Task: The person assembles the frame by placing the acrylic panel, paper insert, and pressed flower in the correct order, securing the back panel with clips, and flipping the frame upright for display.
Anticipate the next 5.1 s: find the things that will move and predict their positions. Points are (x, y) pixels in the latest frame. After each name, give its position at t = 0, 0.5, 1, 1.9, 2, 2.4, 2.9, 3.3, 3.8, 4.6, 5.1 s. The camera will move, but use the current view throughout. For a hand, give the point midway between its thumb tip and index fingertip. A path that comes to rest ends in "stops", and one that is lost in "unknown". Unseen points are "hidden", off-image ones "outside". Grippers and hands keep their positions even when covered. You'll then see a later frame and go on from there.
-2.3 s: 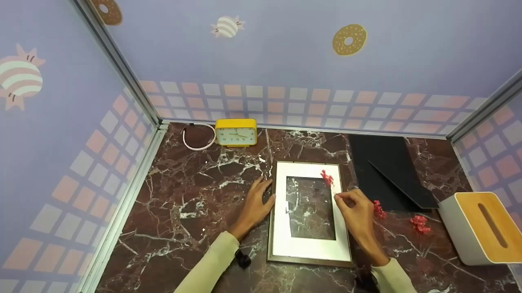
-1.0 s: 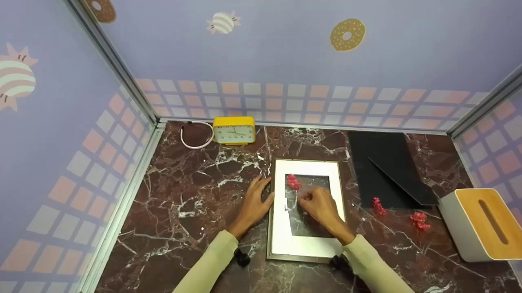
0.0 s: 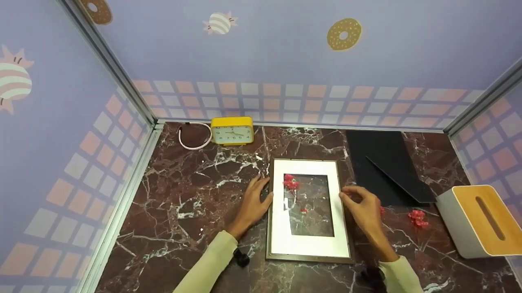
red dried flower sprig: (382, 209) (382, 209) (382, 209) (382, 209) (382, 209) (382, 209) (382, 209) (376, 204) (376, 204) (372, 194) (356, 185)
right hand: (338, 188) (369, 193) (383, 206) (379, 215) (378, 216) (376, 217) (376, 219) (376, 218) (377, 218) (372, 207) (358, 197)

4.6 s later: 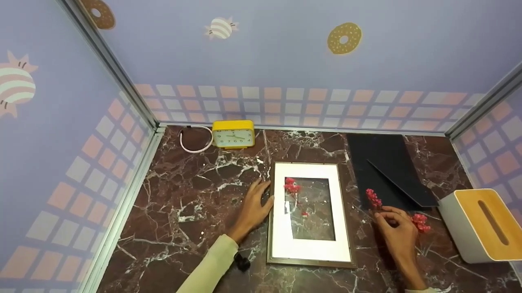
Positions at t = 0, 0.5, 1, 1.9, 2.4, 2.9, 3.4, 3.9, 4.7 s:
red dried flower sprig: (374, 198) (357, 188) (345, 183) (326, 178) (317, 182) (315, 185) (309, 186) (305, 185) (305, 187)
right hand: (374, 211) (360, 201) (344, 196) (326, 193) (318, 196) (315, 197) (312, 198) (307, 197) (343, 190)

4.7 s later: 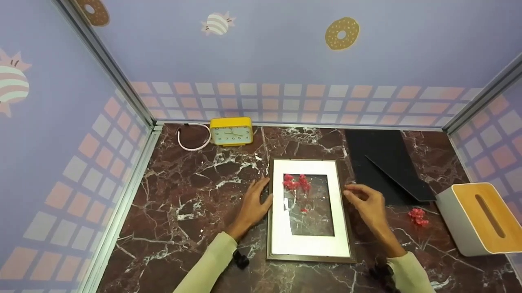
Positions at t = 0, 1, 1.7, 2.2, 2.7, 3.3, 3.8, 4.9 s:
red dried flower sprig: (418, 216) (418, 216) (418, 216) (418, 216) (416, 216) (417, 213) (404, 203) (373, 191)
right hand: (342, 186) (409, 202) (422, 217) (417, 223) (418, 223) (417, 219) (403, 207) (376, 196)

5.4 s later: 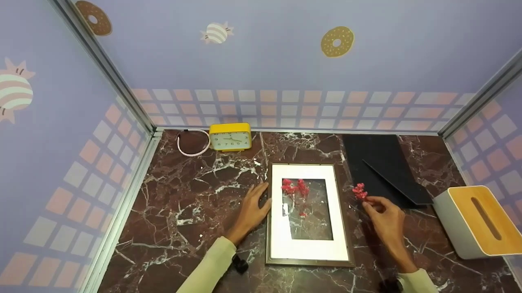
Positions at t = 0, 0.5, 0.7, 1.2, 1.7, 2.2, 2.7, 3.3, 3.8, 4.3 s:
red dried flower sprig: (360, 191) (348, 188) (344, 187) (331, 188) (321, 188) (317, 186) stops
right hand: (362, 197) (351, 193) (346, 192) (334, 193) (324, 191) (318, 191) (316, 191) (353, 180) (402, 180) (416, 187)

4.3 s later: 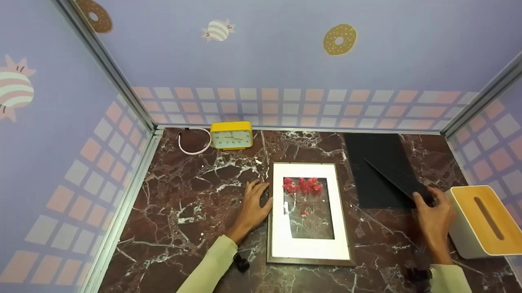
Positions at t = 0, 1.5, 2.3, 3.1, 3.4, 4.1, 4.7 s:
black frame back panel with stand: (381, 170) (384, 167) (384, 169) (388, 167) (390, 167) (392, 161) (360, 174)
left hand: (268, 187) (268, 187) (268, 187) (268, 187) (268, 187) (265, 181) (270, 177)
right hand: (418, 187) (409, 199) (402, 204) (409, 193) (412, 190) (421, 188) (406, 190)

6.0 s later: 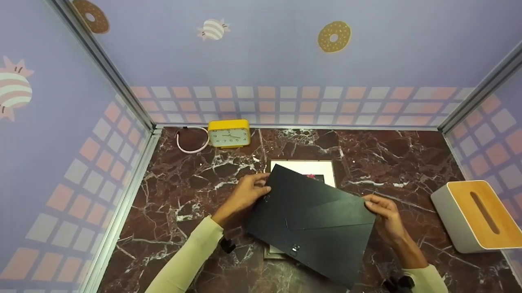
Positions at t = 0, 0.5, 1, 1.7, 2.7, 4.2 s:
black frame back panel with stand: (312, 222) (314, 208) (307, 200) (313, 192) (310, 209) (306, 205)
left hand: (269, 178) (263, 176) (255, 166) (270, 184) (273, 215) (271, 211)
right hand: (359, 200) (363, 198) (352, 207) (348, 216) (345, 229) (340, 225)

